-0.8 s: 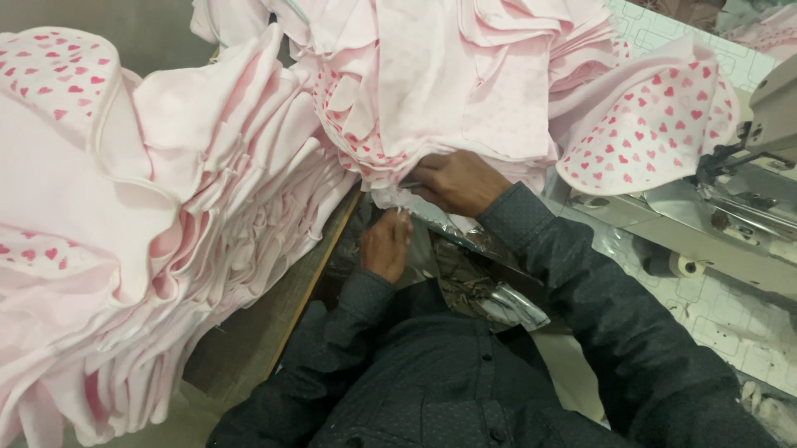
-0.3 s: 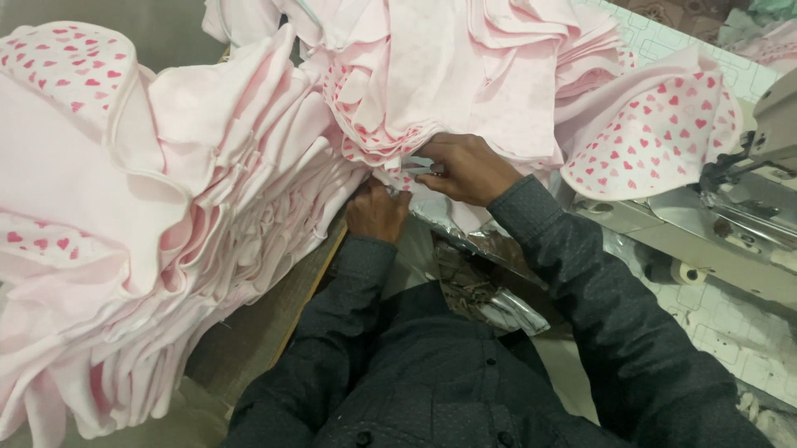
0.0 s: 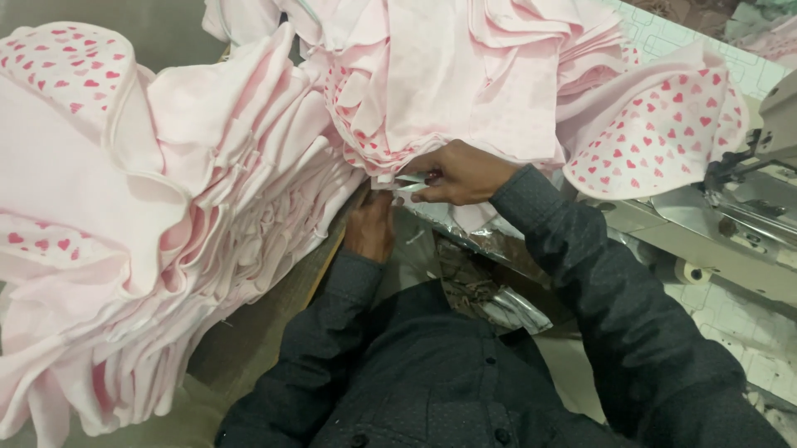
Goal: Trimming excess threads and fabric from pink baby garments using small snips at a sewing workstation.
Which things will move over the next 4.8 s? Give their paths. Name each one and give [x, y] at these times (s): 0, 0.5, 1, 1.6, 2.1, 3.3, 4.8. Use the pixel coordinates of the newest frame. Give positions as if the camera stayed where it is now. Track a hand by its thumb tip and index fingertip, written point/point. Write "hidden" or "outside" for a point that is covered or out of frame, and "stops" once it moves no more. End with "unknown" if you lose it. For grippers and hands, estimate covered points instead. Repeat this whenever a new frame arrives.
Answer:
small metal thread snips: [416, 182] [415, 170] [410, 172] [401, 188] [429, 147] [397, 165] [417, 176]
small pink fabric trimmings: [396, 200] [389, 189] [381, 184] [381, 186] [379, 191] [381, 201] [435, 266]
left hand: [396, 201]/[391, 202] [413, 196]/[372, 174] [387, 190]/[381, 193] [384, 187]/[384, 182] [371, 192]/[377, 186] [385, 195]/[380, 192] [437, 258]/[427, 255]
right hand: [407, 197]/[394, 172] [407, 188]/[397, 159] [410, 178]/[397, 150] [403, 193]/[391, 159] [419, 156]/[425, 144] [401, 171]/[402, 164] [414, 188]/[405, 173]

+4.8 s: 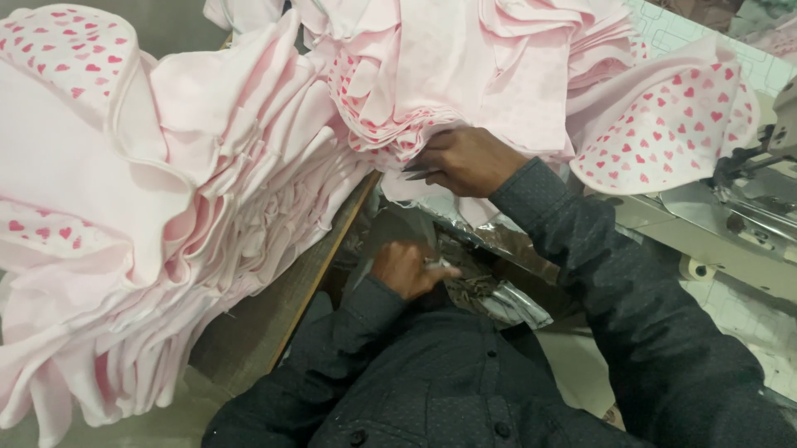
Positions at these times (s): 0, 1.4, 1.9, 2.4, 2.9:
small metal thread snips: [421, 172] [509, 303] [526, 248] [515, 233] [504, 219]
stack of flat pink garment pieces: [458, 77] [518, 69] [518, 69] [477, 70] [513, 123]
left hand: [439, 254]/[429, 252] [498, 156]/[504, 109] [462, 255]/[461, 231] [324, 218]/[318, 123] [330, 213]/[320, 144]
right hand: [418, 184]/[409, 168] [495, 302]/[501, 311] [513, 252]/[520, 224] [449, 161]/[429, 129] [494, 205]/[486, 192]

